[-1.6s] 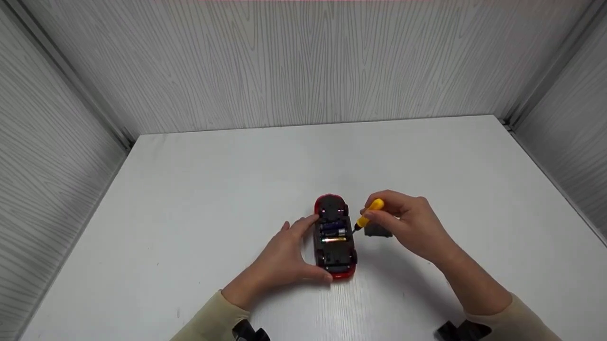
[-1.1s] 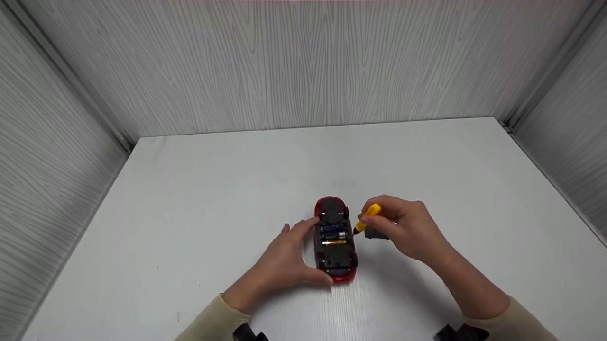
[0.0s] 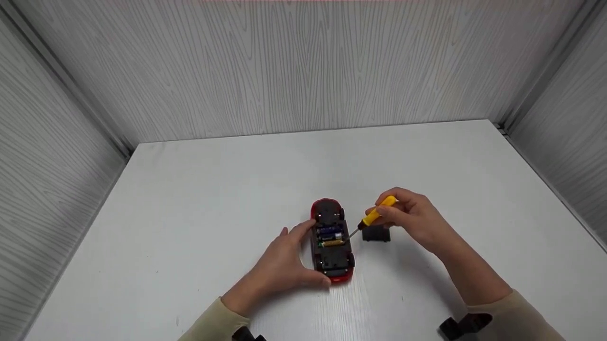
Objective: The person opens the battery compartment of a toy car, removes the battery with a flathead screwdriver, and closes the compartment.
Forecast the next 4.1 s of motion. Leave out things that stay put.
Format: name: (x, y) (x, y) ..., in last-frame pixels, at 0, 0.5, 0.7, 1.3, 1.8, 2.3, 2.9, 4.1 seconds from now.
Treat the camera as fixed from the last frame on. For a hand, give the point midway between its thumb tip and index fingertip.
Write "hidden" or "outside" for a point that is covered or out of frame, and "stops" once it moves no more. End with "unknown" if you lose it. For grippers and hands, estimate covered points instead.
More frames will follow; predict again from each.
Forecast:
yellow-handled flathead screwdriver: (374, 215) (375, 214) (372, 216) (368, 220) (371, 218) (376, 216) (392, 203) (400, 189)
right hand: (372, 203) (374, 202) (369, 204) (363, 210) (367, 206) (376, 204) (397, 193) (406, 181)

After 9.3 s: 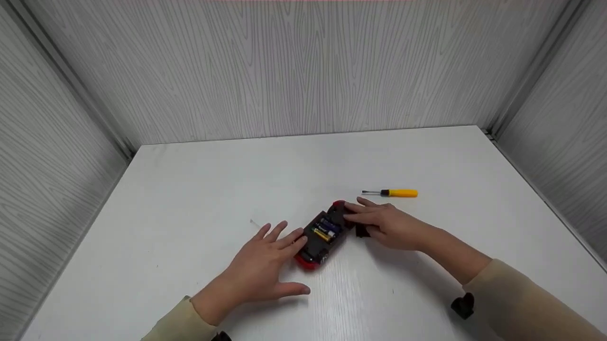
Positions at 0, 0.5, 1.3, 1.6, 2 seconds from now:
right hand: (352, 217) (356, 227) (358, 237) stops

